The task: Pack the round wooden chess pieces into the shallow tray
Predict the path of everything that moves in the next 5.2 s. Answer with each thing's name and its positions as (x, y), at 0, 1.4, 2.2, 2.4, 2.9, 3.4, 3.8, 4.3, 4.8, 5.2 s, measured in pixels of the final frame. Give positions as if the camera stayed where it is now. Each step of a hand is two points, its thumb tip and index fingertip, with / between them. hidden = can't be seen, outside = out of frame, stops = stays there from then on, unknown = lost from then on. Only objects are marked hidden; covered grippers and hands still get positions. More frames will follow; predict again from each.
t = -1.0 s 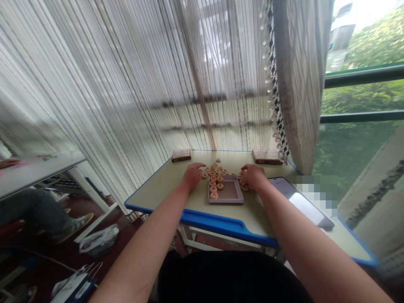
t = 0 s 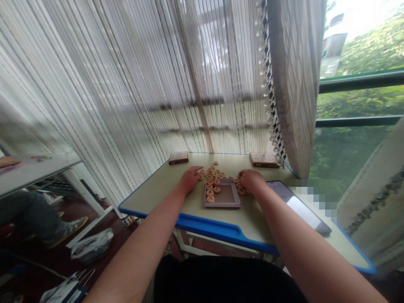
round wooden chess piece: (240, 176) (237, 173) (224, 186) (222, 186) (224, 187) (222, 186) (217, 183) (216, 184) stops
right hand: (240, 179)/(240, 176) (238, 172)/(237, 172) (223, 196)/(228, 192) (224, 195)/(224, 189) (227, 196)/(225, 192) (225, 193)/(227, 190) (216, 190)/(215, 185) (216, 189)/(215, 188) (218, 190)/(216, 189) (226, 190)/(221, 191)

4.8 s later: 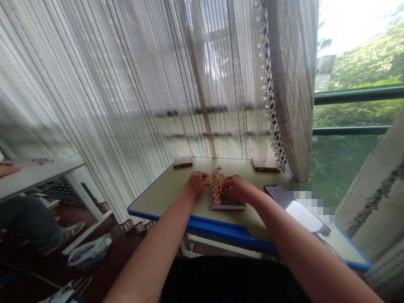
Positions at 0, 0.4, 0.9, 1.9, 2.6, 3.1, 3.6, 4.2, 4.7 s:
round wooden chess piece: hidden hidden hidden (208, 179) (208, 178) (217, 175) (229, 194) (225, 196) (224, 196)
left hand: (206, 178)/(207, 178) (206, 178)/(207, 178) (207, 179)/(209, 178) (208, 179)/(210, 177) (210, 177)/(209, 176) (218, 177)/(217, 170) (202, 175)/(203, 169) (201, 174)/(200, 165) (201, 176)/(203, 170)
right hand: (224, 192)/(222, 191) (232, 192)/(227, 193) (232, 193)/(226, 194) (231, 191)/(226, 189) (231, 185)/(227, 184) (221, 181)/(218, 174) (232, 200)/(232, 199) (228, 202)/(227, 198) (227, 201)/(226, 198)

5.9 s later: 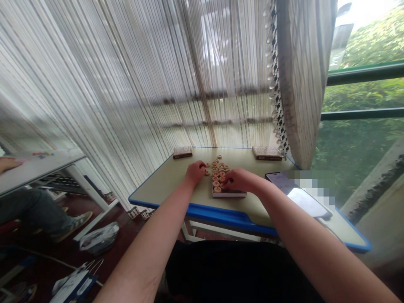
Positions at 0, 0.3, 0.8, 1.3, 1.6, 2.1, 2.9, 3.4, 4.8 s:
round wooden chess piece: hidden hidden (244, 177) (243, 176) (242, 175) (239, 168) (229, 178) (228, 180) (222, 182)
right hand: (225, 187)/(225, 185) (225, 187)/(225, 185) (239, 165)/(235, 163) (245, 177)/(244, 176) (242, 178)/(245, 177) (237, 169)/(240, 168) (232, 182)/(233, 181) (230, 184)/(231, 183) (225, 187)/(224, 185)

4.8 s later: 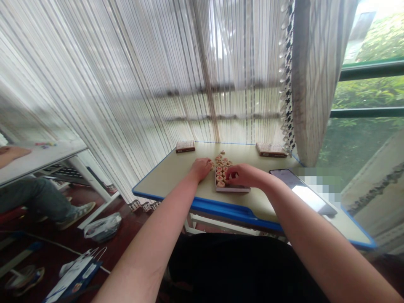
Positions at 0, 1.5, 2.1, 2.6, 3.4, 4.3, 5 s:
round wooden chess piece: hidden (219, 154) (230, 156) (231, 156) (239, 172) (235, 181) (231, 183)
left hand: (212, 162)/(212, 162) (220, 157)/(221, 154) (229, 158)/(231, 149) (229, 156)/(230, 154) (210, 150)/(209, 144) (207, 163)/(208, 158) (208, 165)/(208, 161)
right hand: (230, 182)/(228, 181) (238, 158)/(235, 161) (233, 160)/(232, 156) (233, 158)/(235, 156) (238, 180)/(239, 172) (240, 186)/(236, 183) (236, 187)/(233, 186)

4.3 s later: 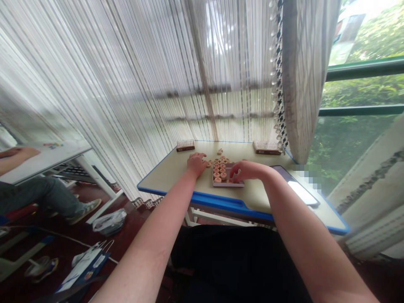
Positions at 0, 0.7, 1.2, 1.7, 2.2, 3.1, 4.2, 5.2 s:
round wooden chess piece: hidden hidden hidden hidden hidden (225, 157) (231, 175) (225, 179)
right hand: (234, 181)/(231, 179) (230, 182)/(228, 181) (228, 183)/(228, 181) (229, 182)/(228, 181) (230, 171)/(228, 171) (226, 156)/(221, 156) (233, 176)/(232, 176) (227, 181)/(227, 177)

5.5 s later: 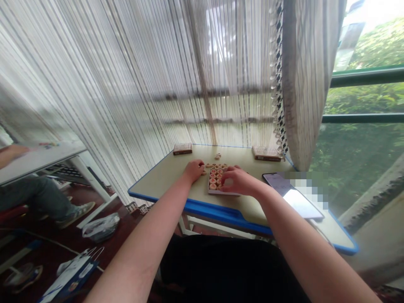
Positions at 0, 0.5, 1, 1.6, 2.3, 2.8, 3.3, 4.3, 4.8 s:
left hand: (204, 166)/(205, 166) (205, 166)/(206, 164) (205, 166)/(206, 166) (207, 167)/(207, 167) (209, 171)/(212, 166) (211, 169)/(216, 167) (215, 163)/(213, 162) (213, 156)/(215, 157) (209, 153)/(212, 155)
right hand: (222, 189)/(223, 185) (222, 187)/(219, 185) (223, 187)/(221, 187) (238, 170)/(234, 166) (242, 178)/(238, 173) (240, 171)/(235, 169) (240, 170)/(238, 167) (233, 171)/(226, 169) (232, 173)/(224, 172)

